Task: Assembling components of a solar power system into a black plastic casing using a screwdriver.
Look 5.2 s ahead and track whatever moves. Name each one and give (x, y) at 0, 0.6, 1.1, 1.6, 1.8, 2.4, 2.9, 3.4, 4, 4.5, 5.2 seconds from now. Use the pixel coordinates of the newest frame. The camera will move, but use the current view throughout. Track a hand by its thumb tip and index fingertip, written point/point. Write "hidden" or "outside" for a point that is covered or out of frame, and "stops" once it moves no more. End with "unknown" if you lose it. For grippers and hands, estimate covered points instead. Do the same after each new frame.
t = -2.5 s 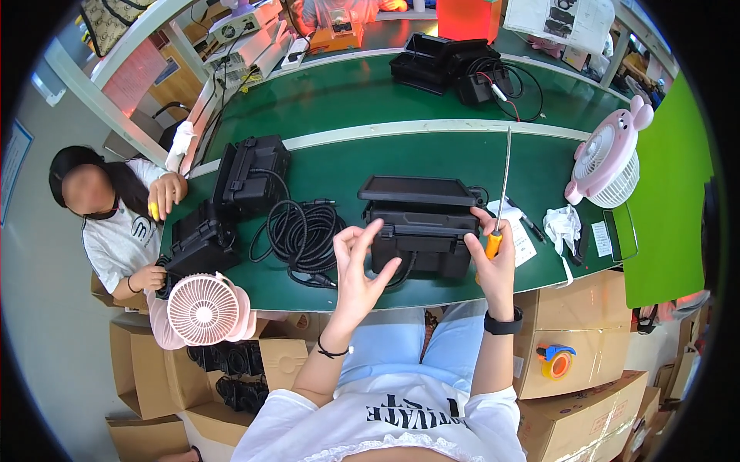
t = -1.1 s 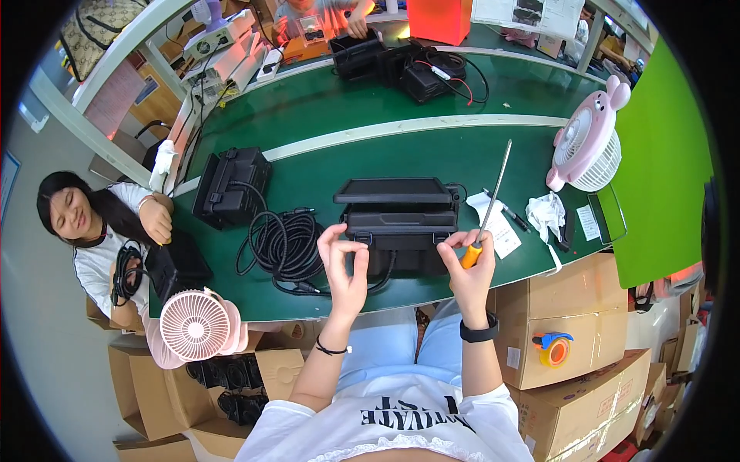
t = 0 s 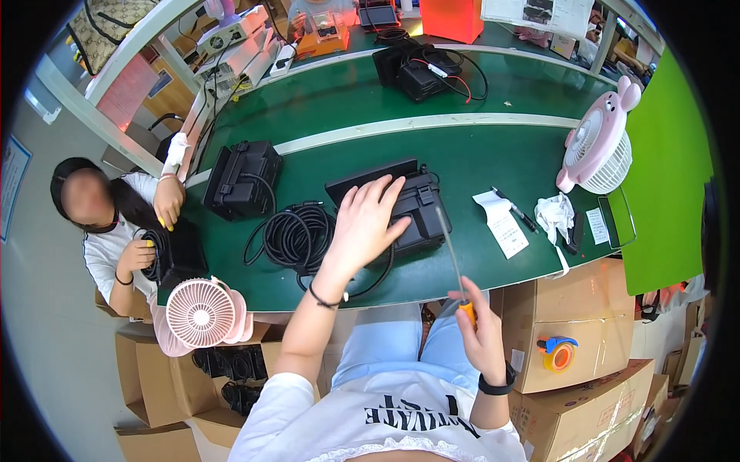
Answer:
orange-handled screwdriver: (458, 277) (428, 275) (424, 287) (425, 289) (424, 288) (428, 287) (409, 295) (402, 298) (503, 286) (504, 232) (487, 235)
black casing with solar panel: (393, 214) (395, 212) (394, 211) (394, 210) (394, 210) (393, 209) (391, 209) (392, 210) (382, 233) (398, 256) (316, 163)
left hand: (405, 218)/(402, 175) (380, 186)/(383, 180) (379, 187)/(385, 183) unknown
right hand: (463, 311)/(468, 278) (439, 307)/(438, 279) (424, 311)/(425, 282) (429, 304)/(421, 281) (428, 306)/(424, 280) (442, 297)/(420, 278) (419, 306)/(406, 283) (399, 313)/(399, 285) (463, 311)/(475, 296) (468, 242)/(487, 229) (465, 241)/(465, 236)

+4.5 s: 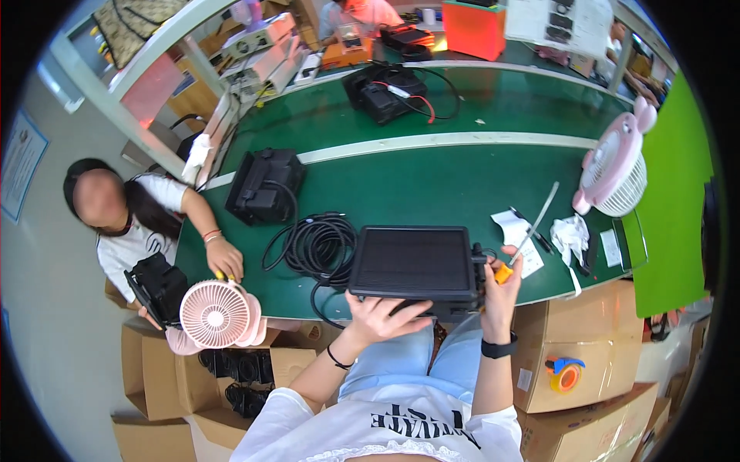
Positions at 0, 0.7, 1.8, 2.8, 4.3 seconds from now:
orange-handled screwdriver: (518, 251) (502, 253) (512, 271) (537, 275) (546, 229)
black casing with solar panel: (414, 270) (336, 174) (323, 168) stops
black casing with solar panel: (380, 91) (380, 91) (391, 107) (406, 252) (407, 268)
coiled black cable: (393, 83) (393, 83) (400, 96) (411, 254) (498, 226)
left hand: (425, 316)/(427, 301) (352, 182)/(336, 163) (445, 146)/(430, 140) (377, 299)/(368, 281) (399, 328)/(414, 329)
right hand: (483, 260)/(502, 247) (480, 258)/(480, 253) (480, 273)/(485, 274) (513, 286)/(517, 283) (528, 233)/(534, 243)

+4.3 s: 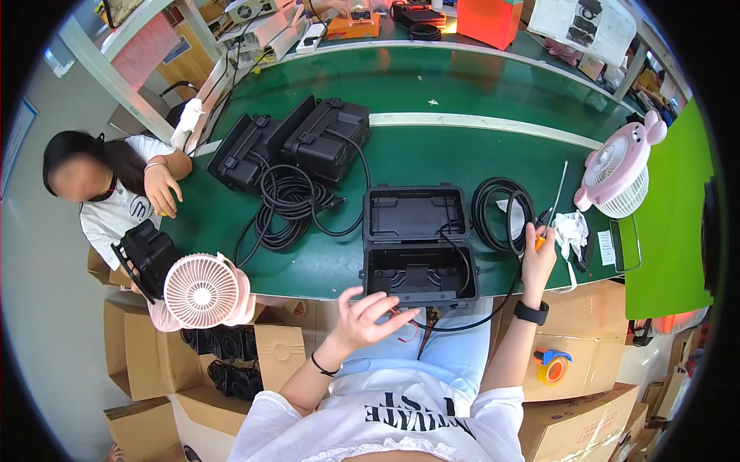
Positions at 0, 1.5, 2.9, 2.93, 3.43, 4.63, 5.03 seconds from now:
orange-handled screwdriver: (549, 222) (495, 207) (533, 279) (533, 279) (519, 253) (502, 263) (503, 237)
black casing with solar panel: (419, 248) (424, 250) (424, 244) (423, 245) (422, 235) (423, 221) (423, 220)
left hand: (399, 310)/(416, 312) (424, 316)/(451, 290) (389, 308)/(388, 288) (390, 308)/(387, 287) (391, 290)/(374, 275) (397, 255)/(386, 242) (394, 248)/(387, 232)
right hand: (531, 223)/(536, 234) (470, 228)/(489, 223) (494, 273)/(504, 289) (493, 273)/(504, 288) (487, 260)/(500, 272) (461, 263)/(485, 273) (462, 254)/(485, 260)

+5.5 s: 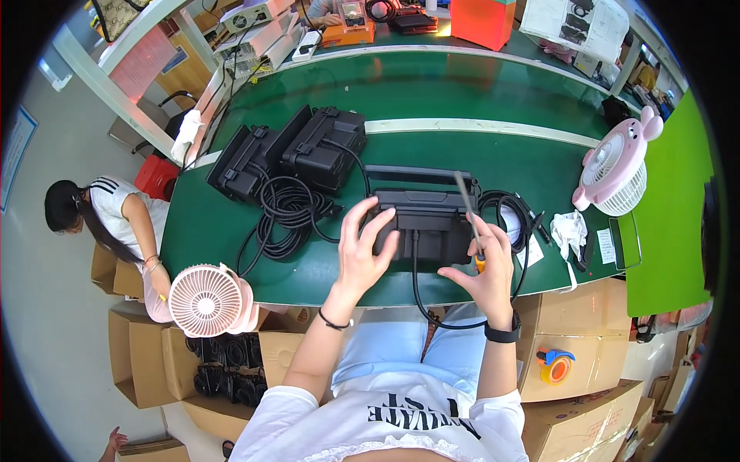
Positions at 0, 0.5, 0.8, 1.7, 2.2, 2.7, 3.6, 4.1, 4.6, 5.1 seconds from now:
orange-handled screwdriver: (476, 237) (467, 216) (483, 239) (454, 272) (451, 286) (440, 289) (439, 286) (450, 304) (524, 257) (514, 259)
black casing with solar panel: (421, 219) (423, 201) (426, 201) (428, 201) (429, 202) (427, 201) (428, 200) (430, 208) (405, 255) (400, 260)
left hand: (397, 235)/(390, 211) (392, 213)/(393, 196) (412, 213)/(409, 193) (423, 178)/(425, 172) (426, 184)/(427, 173) (421, 180)/(424, 174) (421, 183)/(425, 173) (417, 193)/(421, 181) (402, 294)/(391, 274) (398, 302)/(391, 288)
right hand: (447, 268)/(474, 251) (447, 246)/(467, 215) (461, 260)/(482, 254) (455, 301)/(461, 273) (454, 301)/(454, 274) (439, 309)/(440, 280) (438, 306)/(446, 276) (456, 328)/(450, 295) (487, 276)/(505, 272) (468, 274)/(491, 273)

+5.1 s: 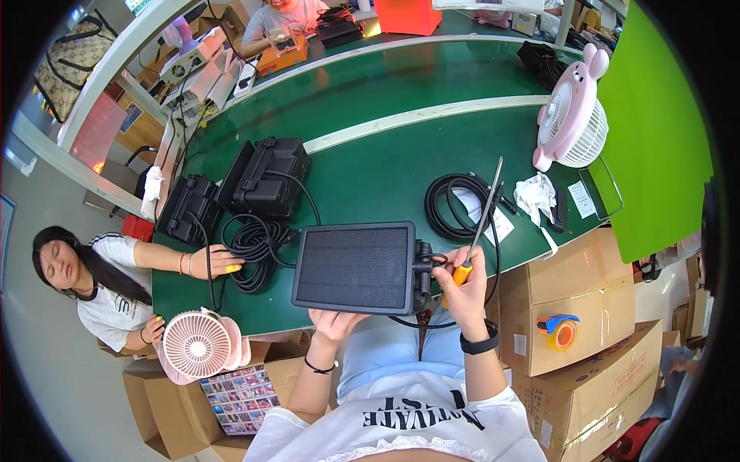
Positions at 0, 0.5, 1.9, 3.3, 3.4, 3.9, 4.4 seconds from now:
orange-handled screwdriver: (475, 240) (493, 219) (434, 243) (392, 174) (385, 172) (314, 195) (326, 208)
black casing with solar panel: (268, 178) (268, 178) (268, 178) (263, 182) (263, 185) (215, 213) (200, 216)
black casing with solar panel: (361, 269) (382, 286) (375, 238) (330, 177) (325, 179) (266, 203) (249, 206)
coiled black cable: (458, 207) (458, 207) (343, 252) (320, 190) (314, 193) (252, 226) (226, 220)
left hand: (371, 309)/(360, 297) (372, 332)/(347, 362) (388, 285)/(345, 254) (246, 191)/(213, 191) (248, 196)/(222, 195) (208, 241)/(195, 236) (246, 275)/(230, 269)
right hand: (430, 267)/(454, 261) (464, 249)/(483, 221) (398, 287)/(427, 272) (375, 194)/(379, 180) (370, 196)/(371, 179) (300, 222)/(302, 186) (313, 226)/(315, 220)

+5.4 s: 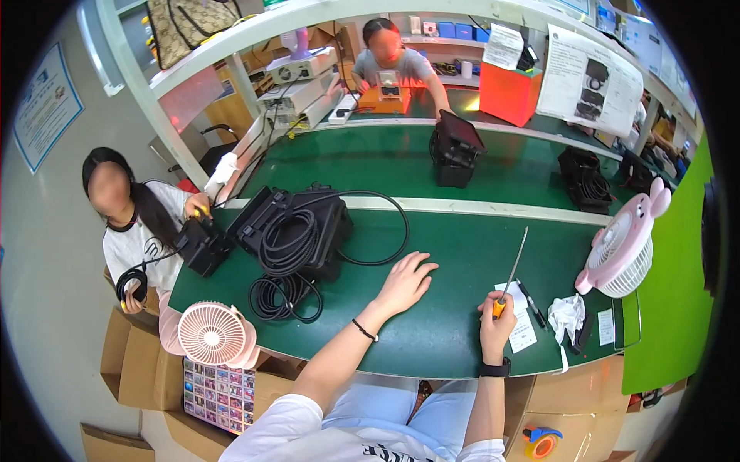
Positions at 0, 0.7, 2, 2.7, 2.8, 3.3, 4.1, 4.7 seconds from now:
orange-handled screwdriver: (506, 289) (514, 290) (531, 300) (491, 361) (506, 352) stops
black casing with solar panel: (456, 149) (462, 157) (471, 325) (435, 320) (435, 316) (443, 317) stops
coiled black cable: hidden hidden (451, 318) (429, 337) (437, 328) (443, 340) (339, 323) (339, 323)
left hand: (429, 279)/(434, 264) (440, 170)/(431, 166) (445, 329)/(452, 319) (423, 377)/(418, 358) (436, 374)/(434, 360) (436, 341)/(442, 311) (376, 379)/(370, 344) (431, 371)/(443, 358)
right hand: (489, 298)/(491, 296) (493, 295)/(496, 294) (519, 310)/(520, 306) (448, 374)/(477, 361) (466, 364)/(488, 356) (480, 365)/(493, 358) stops

